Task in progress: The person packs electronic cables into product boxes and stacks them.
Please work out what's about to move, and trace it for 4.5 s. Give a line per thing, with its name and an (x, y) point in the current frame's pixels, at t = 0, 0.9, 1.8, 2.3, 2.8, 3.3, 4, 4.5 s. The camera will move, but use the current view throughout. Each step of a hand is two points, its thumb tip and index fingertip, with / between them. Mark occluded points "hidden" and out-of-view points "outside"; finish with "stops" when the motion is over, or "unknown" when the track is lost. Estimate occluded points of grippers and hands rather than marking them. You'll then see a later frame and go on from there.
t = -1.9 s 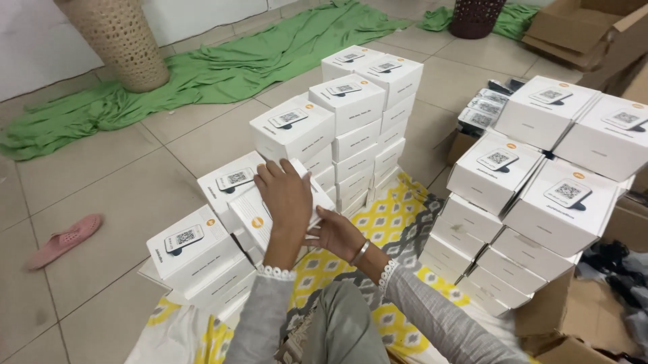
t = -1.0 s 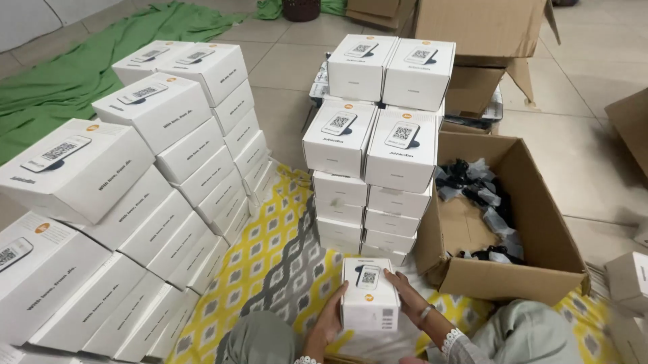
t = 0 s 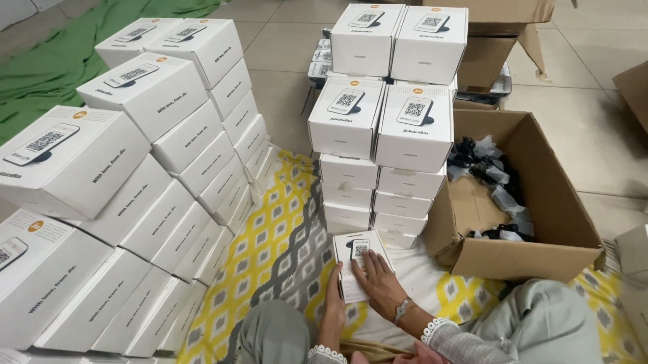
white JioVoiceBox product box: (361, 263) (384, 257) (370, 269) (375, 265) (374, 264) (370, 267) (352, 268) (358, 274)
left hand: (338, 265)/(345, 264) (328, 257)/(344, 253) (357, 268)/(335, 258) (349, 261)/(335, 243) (355, 278)/(351, 252) (391, 296)/(352, 252) (308, 272)/(311, 267) (306, 277)/(313, 268)
right hand: (374, 288)/(354, 257) (411, 249)/(398, 257) (398, 277)/(397, 293) (403, 281)/(395, 278) (379, 281)/(376, 266) (381, 261)/(372, 254) (358, 282)/(353, 255) (361, 292)/(359, 268)

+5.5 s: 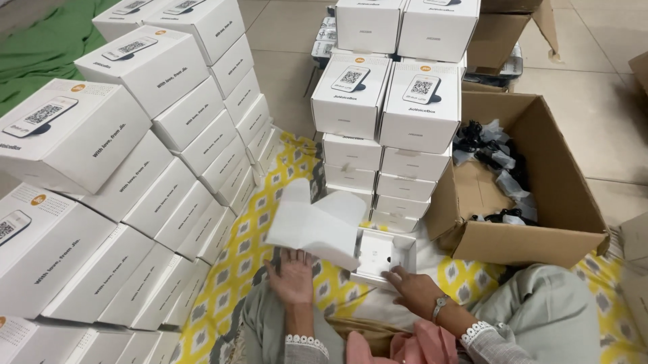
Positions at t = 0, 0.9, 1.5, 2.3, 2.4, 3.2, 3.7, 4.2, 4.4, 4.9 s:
white JioVoiceBox product box: (364, 248) (370, 256) (371, 247) (366, 250) (368, 250) (379, 193) stops
black cable with plastic-wrapped adapter: hidden hidden hidden hidden hidden hidden hidden (475, 229) (506, 195) (527, 175)
left hand: (267, 260)/(280, 241) (340, 252)/(332, 252) (349, 256)/(344, 261) (343, 256)/(351, 263) (341, 255)/(347, 267) (463, 238)/(457, 240) (493, 225)/(484, 223) (484, 217)/(481, 214) (501, 198)/(500, 183) (534, 166)/(532, 154)
right hand: (398, 310)/(383, 276) (357, 334)/(355, 284) (370, 273)/(367, 250) (383, 281)/(373, 253) (385, 285)/(374, 267) (476, 217)/(478, 213) (535, 192)/(536, 189) (531, 188)/(533, 185) (534, 190)/(542, 184) (551, 187)/(546, 166)

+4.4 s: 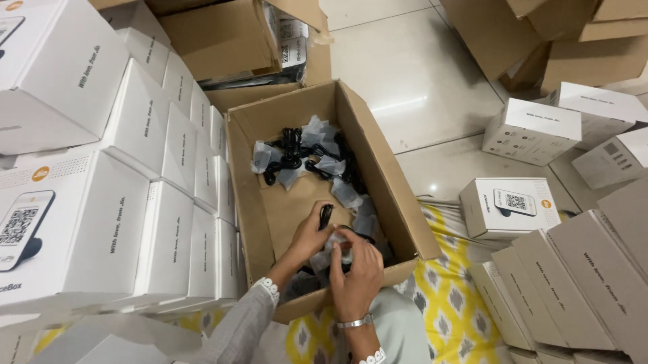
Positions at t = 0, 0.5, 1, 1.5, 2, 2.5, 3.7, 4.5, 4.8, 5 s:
white JioVoiceBox product box: (116, 343) (116, 343) (116, 343) (116, 343) (116, 343) (116, 343) outside outside outside outside
black cable with plastic-wrapped adapter: (327, 238) (288, 271) outside outside outside outside outside outside outside outside
left hand: (337, 226)/(332, 206) (293, 253)/(297, 224) outside/(163, 352) outside outside outside outside outside outside outside
right hand: (336, 244)/(343, 232) (304, 298)/(311, 244) outside/(226, 346) outside outside outside outside outside outside outside

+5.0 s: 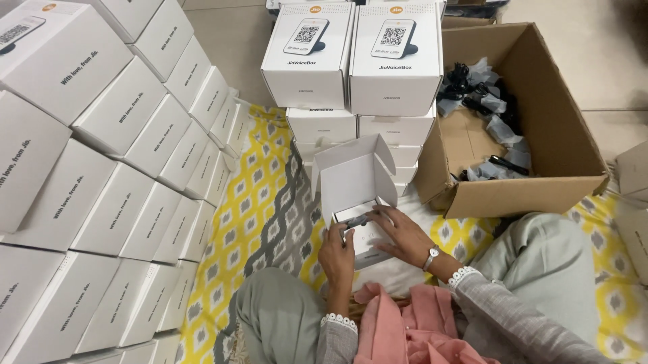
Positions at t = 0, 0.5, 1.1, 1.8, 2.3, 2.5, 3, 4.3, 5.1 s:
white JioVoiceBox product box: (358, 207) (359, 213) (361, 218) (365, 224) (367, 220) (363, 225) (367, 219) (367, 213) (356, 208)
left hand: (351, 231)/(342, 226) (345, 227)/(329, 226) (340, 229)/(331, 223) (336, 231)/(328, 220) (333, 235)/(333, 222) (325, 244)/(324, 234) (327, 205)/(312, 199) (336, 200)/(339, 190) (321, 196)/(327, 194)
right hand: (376, 246)/(368, 212) (374, 239)/(362, 209) (373, 231)/(357, 212) (378, 234)/(371, 219) (398, 244)/(399, 213) (400, 242)/(397, 222) (420, 221)/(403, 205) (391, 183)/(388, 196) (372, 171)/(377, 190)

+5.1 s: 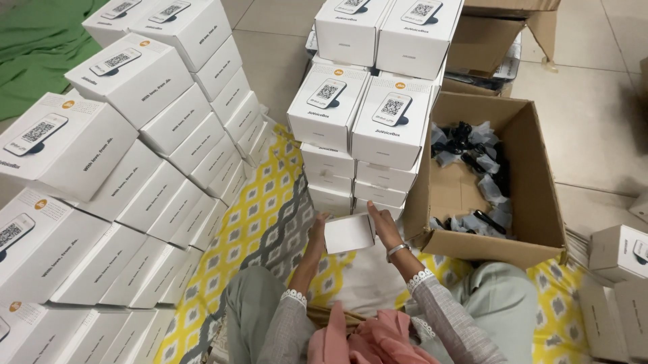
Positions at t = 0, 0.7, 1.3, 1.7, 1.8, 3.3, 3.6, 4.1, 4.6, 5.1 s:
white JioVoiceBox product box: (349, 233) (349, 230) (303, 106) (331, 59) (327, 57) (349, 67) stops
white JioVoiceBox product box: (43, 243) (43, 243) (43, 243) (43, 243) (43, 243) (227, 229) (335, 237) (367, 242) (370, 246) (363, 245)
left hand: (320, 216)/(327, 214) (341, 238)/(317, 221) (311, 151)/(258, 99) (316, 105)/(294, 87) (316, 105)/(292, 86) (216, 230)/(186, 231) (315, 226)/(325, 232) (347, 227)/(352, 238) (351, 233)/(355, 241) (344, 242)/(338, 223)
right hand: (369, 202)/(372, 220) (362, 237)/(370, 209) (335, 179)/(340, 109) (343, 121)/(354, 62) (337, 118)/(352, 60) (244, 217)/(233, 226) (353, 223)/(358, 210) (383, 263)/(363, 226) (389, 267)/(365, 233) (368, 220)/(371, 210)

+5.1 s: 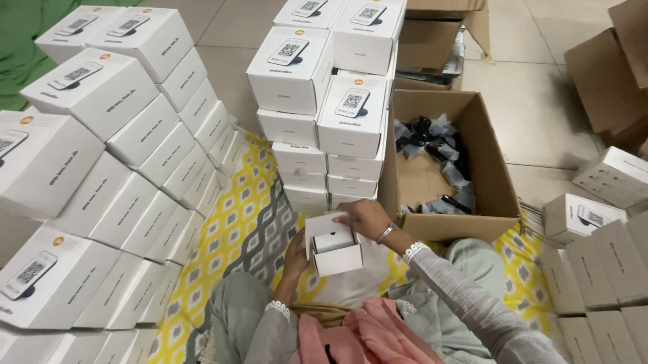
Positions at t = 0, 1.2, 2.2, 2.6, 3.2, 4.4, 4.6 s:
white JioVoiceBox product box: (333, 246) (309, 240) (306, 230) (310, 232) (294, 230) stops
black cable with plastic-wrapped adapter: (449, 205) (449, 205) (449, 205) (449, 205) (449, 205) (435, 204) (431, 185)
left hand: (316, 246)/(308, 228) (272, 212)/(267, 215) (288, 241)/(287, 239) (312, 237)/(310, 235) (387, 192)/(384, 190) (415, 211)/(412, 203) (417, 193)/(411, 184)
right hand: (335, 221)/(338, 210) (332, 298)/(327, 265) (327, 257)/(303, 239) (334, 276)/(331, 272) (390, 212)/(390, 208) (432, 212)/(436, 208) (430, 203)/(439, 184)

